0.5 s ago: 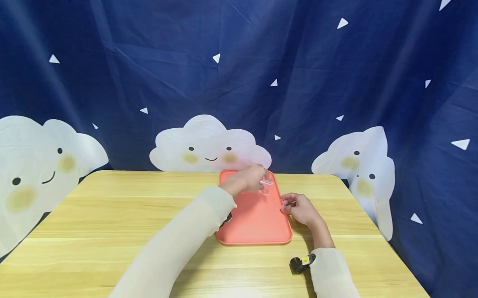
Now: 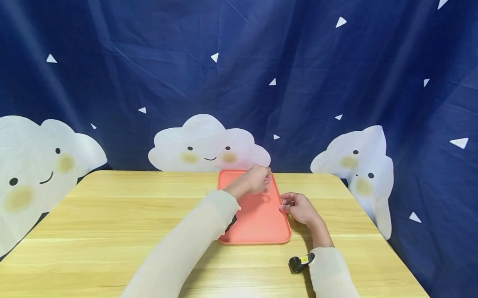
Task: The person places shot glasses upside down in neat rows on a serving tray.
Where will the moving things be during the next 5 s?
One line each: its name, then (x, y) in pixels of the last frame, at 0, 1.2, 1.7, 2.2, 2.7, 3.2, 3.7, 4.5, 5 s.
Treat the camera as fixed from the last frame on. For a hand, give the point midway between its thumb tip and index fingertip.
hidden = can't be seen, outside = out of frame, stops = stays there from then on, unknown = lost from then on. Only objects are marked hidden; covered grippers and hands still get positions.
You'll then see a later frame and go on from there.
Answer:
left hand: (265, 186) (270, 194) (269, 190) (263, 181) (242, 186) (220, 189) (213, 195) (208, 201) (207, 202)

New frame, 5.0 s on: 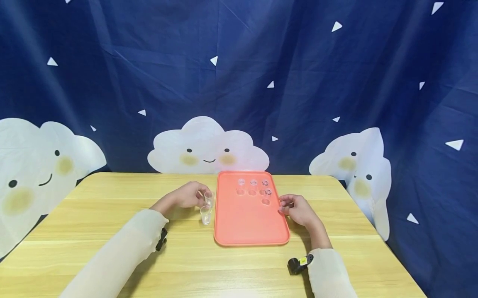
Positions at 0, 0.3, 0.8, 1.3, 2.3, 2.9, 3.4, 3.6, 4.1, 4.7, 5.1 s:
clear shot glass: (208, 199) (207, 196) (208, 184) (221, 175) (242, 179) (252, 186) (255, 192) (255, 194) stops
left hand: (206, 204) (206, 200) (208, 188) (220, 181) (244, 183) (253, 186) (257, 190) (257, 192) (256, 194) (256, 193) (255, 188)

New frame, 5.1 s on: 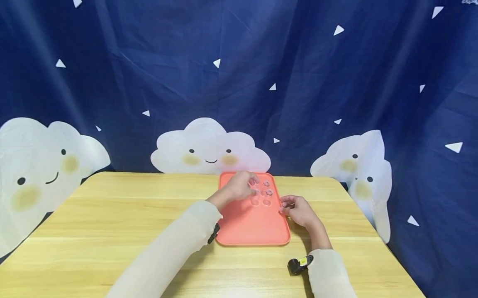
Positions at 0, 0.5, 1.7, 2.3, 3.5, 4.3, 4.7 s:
clear shot glass: (208, 215) (208, 215) (207, 215) (207, 214) (216, 188) (223, 181) (229, 184)
left hand: (256, 189) (242, 188) (210, 215) (205, 223) (214, 194) (225, 186) (230, 188)

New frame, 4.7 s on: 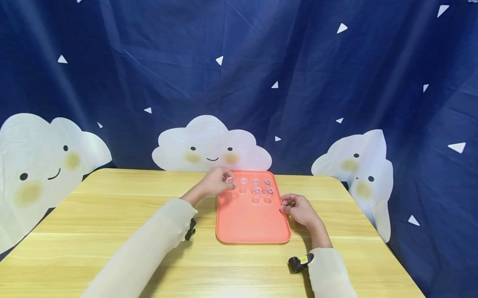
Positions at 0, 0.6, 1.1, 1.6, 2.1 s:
clear shot glass: (230, 182) (240, 186) (242, 192) stops
left hand: (232, 186) (241, 188) (243, 193) (243, 194) (238, 191)

